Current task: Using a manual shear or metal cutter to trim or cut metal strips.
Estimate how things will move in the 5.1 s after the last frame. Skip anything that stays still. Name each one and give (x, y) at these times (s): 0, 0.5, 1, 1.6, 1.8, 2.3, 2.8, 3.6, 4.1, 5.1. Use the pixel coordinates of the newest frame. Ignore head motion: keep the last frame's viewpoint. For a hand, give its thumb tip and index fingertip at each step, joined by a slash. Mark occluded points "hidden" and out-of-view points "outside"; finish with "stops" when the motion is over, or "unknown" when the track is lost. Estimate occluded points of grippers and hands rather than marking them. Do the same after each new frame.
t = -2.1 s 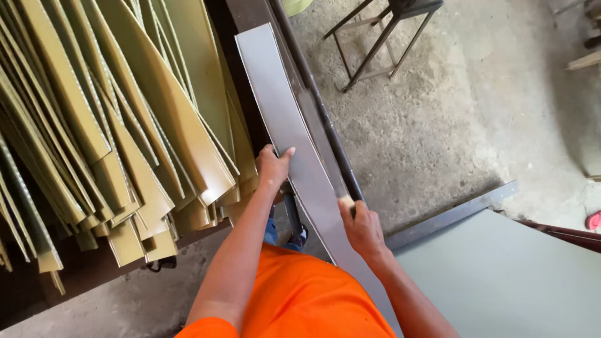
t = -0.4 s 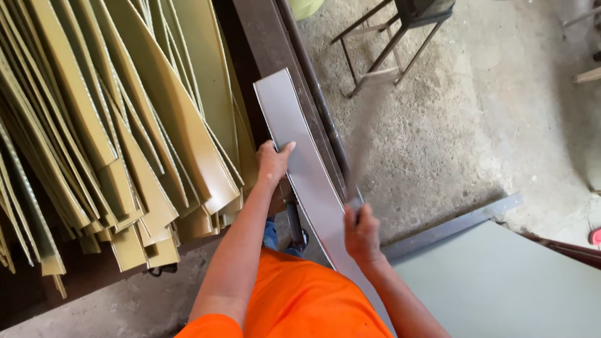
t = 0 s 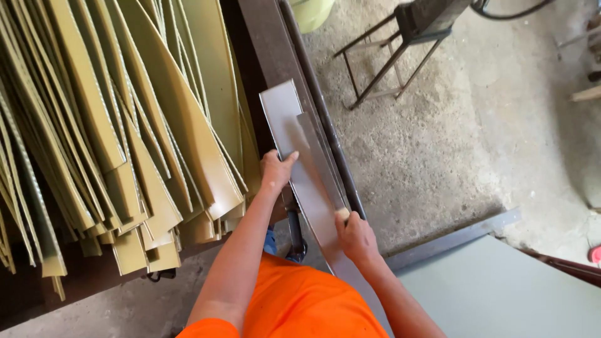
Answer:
curved gray sheet-metal strip: (329, 230) (339, 233) (340, 232) (341, 231) (340, 229) (337, 231) (329, 253) (273, 105) (289, 100) (284, 126)
long flat steel beater with black handle: (326, 174) (403, 122) (325, 143) (340, 155) (360, 161) (383, 219) (396, 174) (317, 176) (323, 184) (384, 294)
left hand: (297, 152)/(287, 156) (294, 131)/(285, 146) (295, 133)/(286, 146) (297, 132)/(285, 147) (297, 132)/(285, 145) (292, 136)/(282, 144) (313, 252)/(287, 243) (276, 140)/(265, 154) (315, 175)/(309, 153) (319, 202)/(317, 181)
right hand: (337, 214)/(350, 226) (373, 181)/(375, 197) (336, 175)/(348, 186) (348, 204)/(360, 211) (362, 209)/(373, 222) (368, 258)/(379, 270) (407, 224)/(422, 229) (337, 208)/(333, 223) (337, 220)/(336, 221) (392, 306)/(391, 325)

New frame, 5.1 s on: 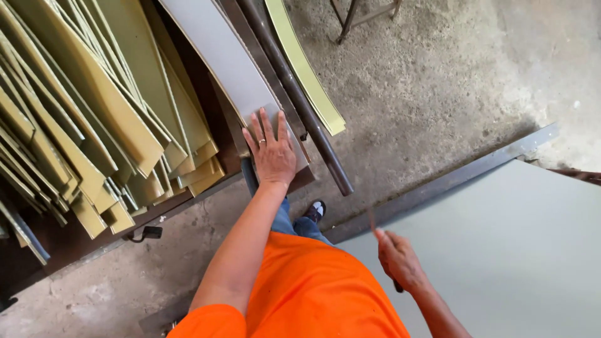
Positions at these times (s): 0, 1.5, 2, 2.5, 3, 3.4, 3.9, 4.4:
curved gray sheet-metal strip: (224, 52) (226, 45) (228, 56) (231, 56) (233, 61) (231, 65) (231, 68) (241, 74)
long flat steel beater with black handle: (373, 221) (333, 162) (313, 159) (359, 117) (329, 170) (377, 170) (336, 213) (348, 175)
left hand: (287, 133)/(279, 110) (289, 131)/(273, 110) (271, 110)/(258, 92) (273, 114)/(259, 95) (273, 115)/(259, 95) (285, 136)/(278, 110) (284, 136)/(276, 113) (295, 159)/(287, 136)
right hand: (381, 231)/(382, 250) (345, 185)/(360, 202) (332, 194)/(345, 199) (359, 137)/(361, 161) (342, 201)/(357, 214) (375, 209)/(375, 223) (349, 248)/(359, 262) (357, 229)/(360, 220)

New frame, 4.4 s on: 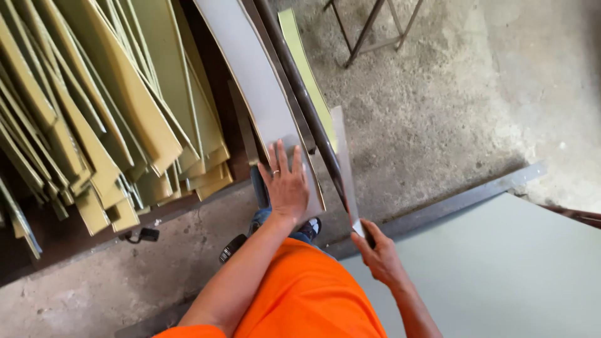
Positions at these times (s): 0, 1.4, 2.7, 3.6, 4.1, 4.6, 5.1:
curved gray sheet-metal strip: (255, 80) (261, 87) (299, 176) (300, 171) (296, 176) (292, 176) (294, 166)
long flat steel beater with black handle: (348, 183) (326, 114) (382, 253) (343, 250) (382, 220) (339, 209) (332, 188)
left hand: (298, 164)/(293, 141) (278, 99)/(271, 76) (307, 156)/(299, 131) (306, 157)/(299, 133) (302, 159)/(293, 135) (299, 157)/(289, 132) (295, 162)/(272, 101)
right hand: (354, 235)/(357, 228) (337, 135)/(338, 151) (361, 300)/(374, 313) (363, 287)/(374, 307) (376, 255)/(377, 278) (350, 245)/(361, 259) (347, 227)/(364, 243)

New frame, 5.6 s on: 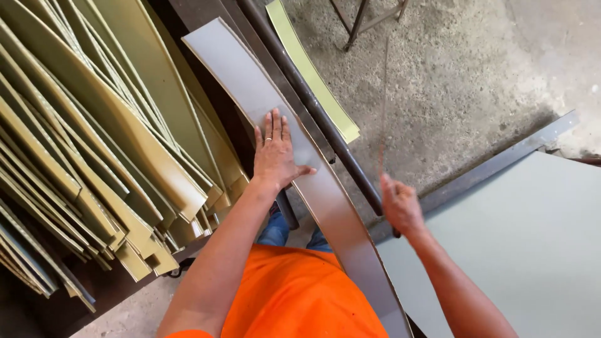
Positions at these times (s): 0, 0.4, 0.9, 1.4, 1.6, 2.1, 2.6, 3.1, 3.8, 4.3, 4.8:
long flat steel beater with black handle: (383, 146) (371, 153) (354, 160) (334, 152) (354, 128) (343, 131) (341, 114) (340, 131) (349, 95) (320, 117) (343, 75)
left hand: (315, 175)/(280, 116) (302, 145)/(266, 82) (311, 156)/(276, 92) (310, 157)/(278, 92) (299, 144)/(269, 88) (294, 136)/(257, 70) (295, 138)/(257, 71) (291, 129)/(257, 65) (296, 124)/(260, 59) (300, 126)/(265, 60) (299, 127)/(265, 61)
right hand: (385, 179)/(389, 203) (381, 185)/(391, 205) (366, 191)/(382, 203) (367, 161)/(371, 182) (366, 163)/(375, 187) (350, 154)/(366, 171) (353, 134)/(355, 160) (357, 169)/(361, 176) (363, 132)/(361, 153) (344, 149)/(357, 163) (353, 116)/(354, 139)

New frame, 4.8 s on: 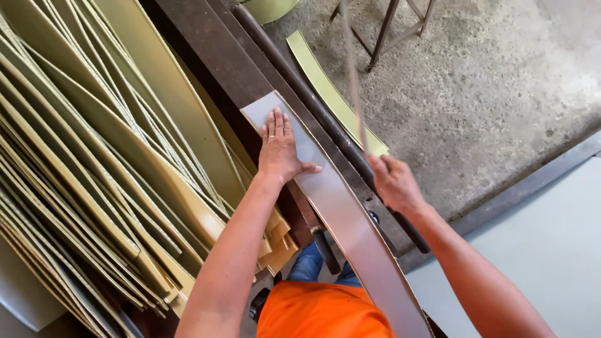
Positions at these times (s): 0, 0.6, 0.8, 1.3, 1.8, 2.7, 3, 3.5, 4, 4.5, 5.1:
curved gray sheet-metal strip: (349, 221) (351, 222) (350, 227) (357, 235) (360, 240) (375, 251) (379, 228) (325, 168) (293, 139) (287, 147) (288, 151)
long flat steel beater with black handle: (360, 117) (351, 108) (338, 160) (429, 221) (415, 209) (432, 243) (430, 200) (375, 120) (405, 201) (389, 247) (430, 206)
left hand: (321, 173)/(282, 113) (321, 176)/(284, 115) (321, 174)/(283, 113) (321, 177)/(283, 117) (347, 217)/(314, 152) (354, 216)/(318, 153) (379, 259)/(351, 244) (374, 260)/(371, 252) (333, 209)/(321, 207) (330, 197)/(311, 202) (323, 190)/(306, 198)
right hand: (374, 158)/(378, 179) (365, 160)/(378, 177) (363, 189)/(378, 200) (412, 284)/(438, 289) (424, 263)/(436, 273) (422, 304)/(448, 304) (423, 262)/(443, 260) (366, 183)/(385, 180) (419, 261)/(428, 265) (415, 296)/(427, 300) (433, 282)/(448, 288)

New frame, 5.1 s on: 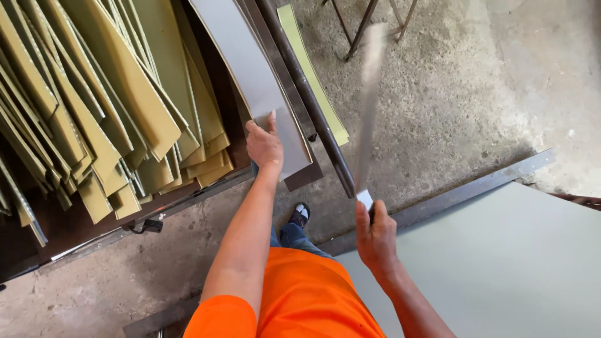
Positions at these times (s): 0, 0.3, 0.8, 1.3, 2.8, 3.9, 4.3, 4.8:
curved gray sheet-metal strip: (249, 61) (248, 58) (246, 50) (245, 54) (249, 63) (264, 76) (262, 78) (269, 81)
long flat steel beater with black handle: (366, 136) (329, 130) (326, 94) (308, 145) (335, 149) (351, 94) (336, 144) (324, 133)
left hand: (273, 112)/(253, 123) (275, 114)/(259, 126) (278, 117)/(264, 129) (279, 117)/(266, 128) (268, 120)/(249, 123) (273, 110)/(256, 112) stops
right hand: (353, 207)/(364, 220) (340, 192)/(351, 203) (332, 155)/(341, 168) (323, 183)/(338, 191) (342, 208)/(348, 207) (338, 166)/(351, 177) (343, 186)/(355, 194) (339, 188)/(354, 199)

